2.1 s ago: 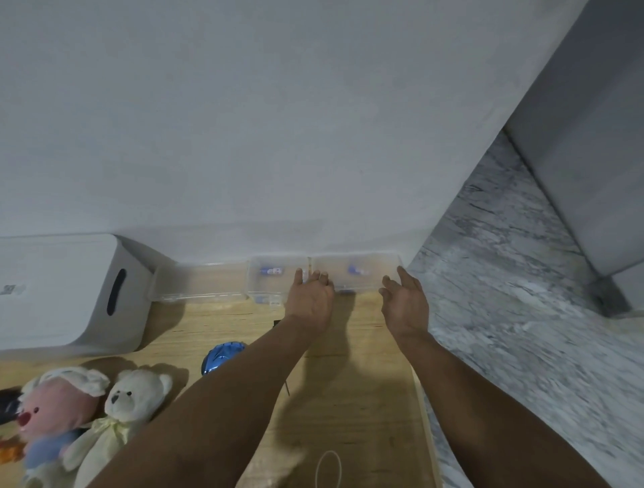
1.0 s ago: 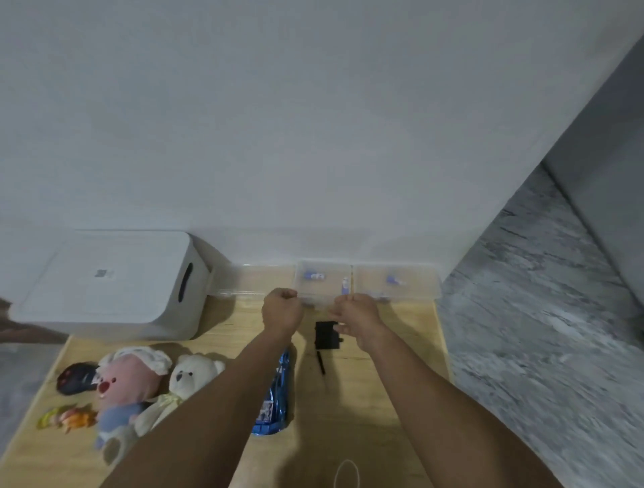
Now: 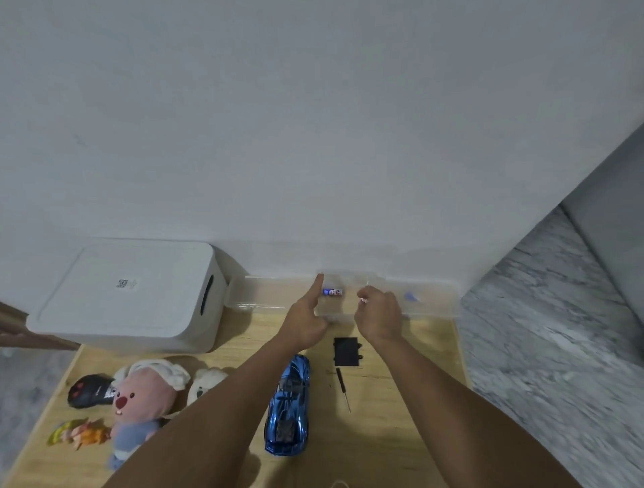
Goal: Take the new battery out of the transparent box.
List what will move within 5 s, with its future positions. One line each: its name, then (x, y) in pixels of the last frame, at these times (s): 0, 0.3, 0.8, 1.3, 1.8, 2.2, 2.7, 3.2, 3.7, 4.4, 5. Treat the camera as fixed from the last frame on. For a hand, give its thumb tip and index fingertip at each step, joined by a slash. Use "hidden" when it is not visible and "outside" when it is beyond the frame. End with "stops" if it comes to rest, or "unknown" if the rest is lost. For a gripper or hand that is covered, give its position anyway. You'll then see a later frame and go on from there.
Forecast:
blue AA battery: (333, 293) (333, 293) (333, 293) (333, 293) (333, 293) (333, 293) (333, 293) (324, 302) (327, 311) (335, 303) (356, 333)
left hand: (335, 317)/(319, 272) (329, 320)/(318, 267) (326, 326)/(317, 269) (327, 326)/(318, 271) (325, 327)/(318, 270) (324, 328)/(319, 270) (323, 328)/(317, 271) (322, 328)/(316, 274) (320, 328)/(317, 274) (325, 327)/(320, 276) (296, 358)/(281, 341)
right hand: (367, 305)/(361, 291) (372, 302)/(363, 294) (368, 298)/(358, 288) (365, 302)/(361, 293) (345, 300)/(343, 298) (344, 295)/(339, 294) (338, 292)/(333, 294) (325, 307)/(323, 306) (328, 310)/(328, 315) (342, 302)/(341, 302) (361, 328)/(354, 338)

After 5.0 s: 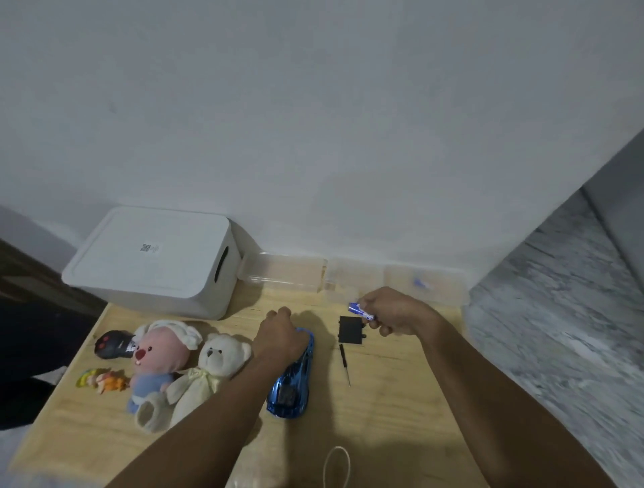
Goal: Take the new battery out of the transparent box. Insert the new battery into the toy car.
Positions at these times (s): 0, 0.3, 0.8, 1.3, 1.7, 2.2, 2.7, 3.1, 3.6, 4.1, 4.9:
blue toy car: (293, 376) (297, 375) (297, 343) (290, 321) (272, 312) (275, 299) (280, 305) (278, 302) (279, 297) (270, 295) (275, 293)
blue AA battery: (360, 311) (348, 332) (340, 314) (303, 306) (278, 297) (276, 284) (285, 286) (276, 283) stops
blue AA battery: hidden hidden (350, 304) (323, 292) (303, 285) (296, 281) (285, 293) (289, 291) (323, 276) (316, 274) (305, 271)
left hand: (301, 330)/(288, 314) (315, 376)/(280, 345) (294, 321)/(312, 327) (280, 302)/(290, 290) (262, 306)/(267, 266) (266, 293)/(273, 252) (281, 283)/(297, 265) (281, 284)/(293, 267) (274, 284)/(287, 251) (270, 282)/(280, 254) (276, 275)/(275, 251)
right hand: (366, 306)/(358, 315) (355, 328)/(345, 328) (347, 308)/(341, 304) (307, 301)/(312, 290) (284, 291)/(292, 281) (305, 281)/(295, 267) (308, 275)/(298, 271) (288, 281)/(283, 276) (309, 270)/(305, 274) (301, 276)/(292, 266) (298, 261)/(308, 260)

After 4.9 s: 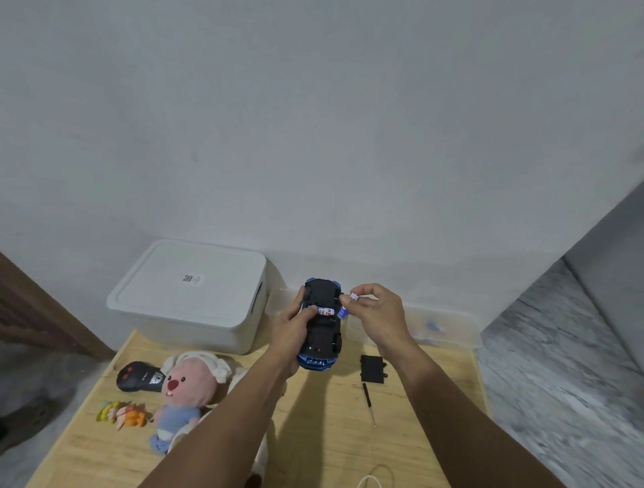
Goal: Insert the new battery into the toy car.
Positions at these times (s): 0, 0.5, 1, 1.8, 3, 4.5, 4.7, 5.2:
blue AA battery: (347, 306) (329, 309) (325, 314) (325, 321) (321, 314) (327, 317) (327, 318) (324, 323)
blue AA battery: hidden (351, 306) (356, 308) hidden (356, 306) (326, 325) (322, 326) (325, 331)
left hand: (318, 309)/(315, 287) (302, 288)/(329, 296) (315, 301)/(329, 289) (318, 303)/(316, 286) (307, 301)/(318, 284) (318, 317)/(312, 285) (317, 315)/(311, 286) (319, 309)/(316, 289)
right hand: (342, 296)/(349, 296) (328, 308)/(325, 298) (334, 311)/(333, 297) (324, 316)/(348, 311) (350, 308)/(349, 293) (334, 329)/(346, 315) (329, 329)/(348, 316) (328, 317)/(343, 323)

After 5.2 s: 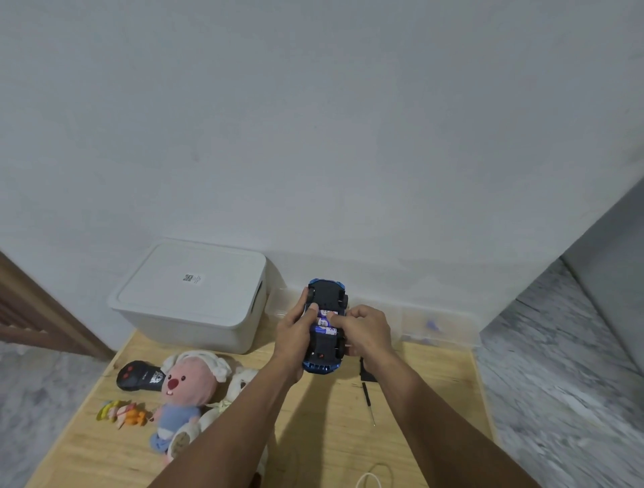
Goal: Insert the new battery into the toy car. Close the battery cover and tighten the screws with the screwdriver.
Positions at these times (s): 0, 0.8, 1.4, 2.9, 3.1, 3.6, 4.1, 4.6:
blue toy car: (325, 327) (316, 356) (315, 358) (325, 350) (324, 351) (312, 366) (311, 370) (311, 371)
black battery cover: (367, 371) (370, 366) (375, 362) (327, 347) (327, 347) (314, 362) (313, 367) (314, 368)
blue AA battery: (327, 314) (317, 343) (316, 344) hidden hidden hidden hidden hidden
blue AA battery: (324, 322) (317, 350) (316, 351) hidden hidden hidden hidden hidden
blue AA battery: (325, 330) (316, 357) (316, 359) hidden hidden hidden hidden hidden
left hand: (319, 308)/(316, 289) (308, 340)/(316, 321) (302, 337)/(311, 323) (314, 325)/(324, 312) (321, 334)/(318, 310) (308, 351)/(295, 332) (311, 355)/(303, 342) (309, 357)/(298, 337)
right hand: (328, 316)/(342, 322) (367, 367)/(381, 355) (381, 363)/(374, 355) (325, 330)/(326, 318) (333, 330)/(325, 323) (364, 384)/(366, 376) (364, 388)/(357, 390) (371, 399)/(360, 394)

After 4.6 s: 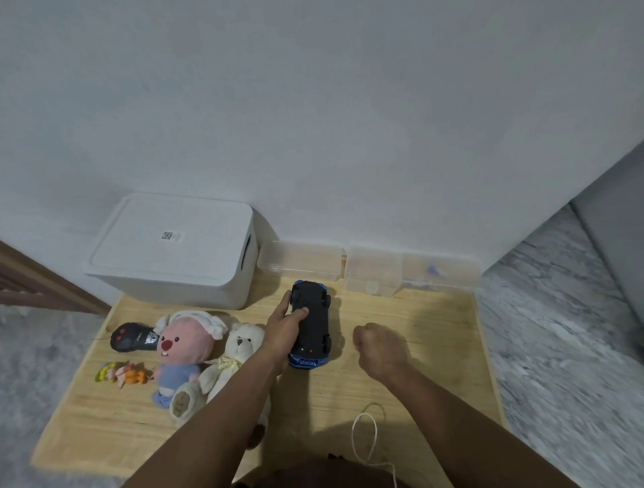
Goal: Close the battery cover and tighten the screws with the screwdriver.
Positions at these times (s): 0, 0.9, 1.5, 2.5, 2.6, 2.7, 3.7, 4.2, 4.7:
blue toy car: (309, 324) (324, 315) (324, 305) (325, 307) stops
black battery cover: (311, 321) (326, 311) (325, 300) (326, 302) stops
small black screwdriver: hidden hidden hidden hidden hidden hidden (376, 308) (356, 277) (350, 261)
left hand: (306, 310)/(294, 290) (318, 307)/(310, 271) (317, 295)/(309, 259) (318, 296)/(308, 262) (318, 296)/(308, 262) (319, 296)/(309, 263) (322, 294)/(303, 266) (326, 292)/(322, 266) (327, 283)/(329, 260)
right hand: (370, 346)/(359, 341) (338, 294)/(334, 295) (339, 288)/(332, 280) (341, 295)/(331, 282) (341, 295)/(331, 282) (341, 295)/(333, 282) (366, 285)/(368, 269) (356, 257)/(361, 255) (351, 256)/(351, 242)

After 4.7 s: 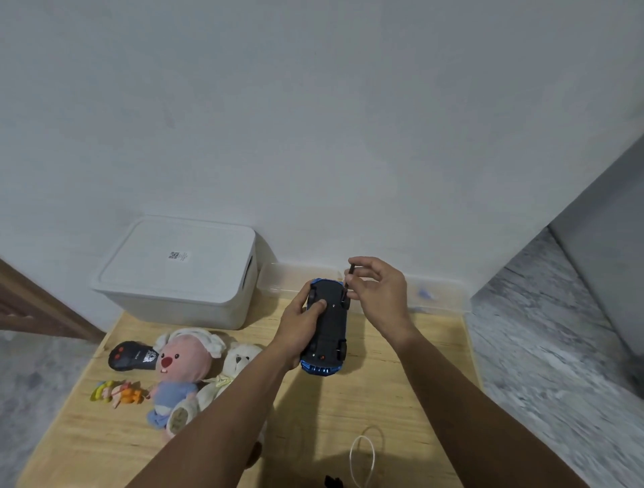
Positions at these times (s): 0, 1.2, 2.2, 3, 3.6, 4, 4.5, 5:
small black screwdriver: (347, 279) (344, 284) (344, 287) (339, 290) (339, 293) hidden hidden hidden
left hand: (325, 302)/(327, 280) (329, 302)/(329, 285) (328, 304)/(329, 287) (325, 307)/(327, 292) (319, 306)/(304, 278) stops
right hand: (348, 275)/(348, 262) (344, 280)/(345, 270) (346, 283)/(348, 272) (333, 280)/(346, 292) (339, 282)/(349, 291) (338, 283)/(340, 290) (335, 280)/(348, 296) (337, 281)/(351, 296)

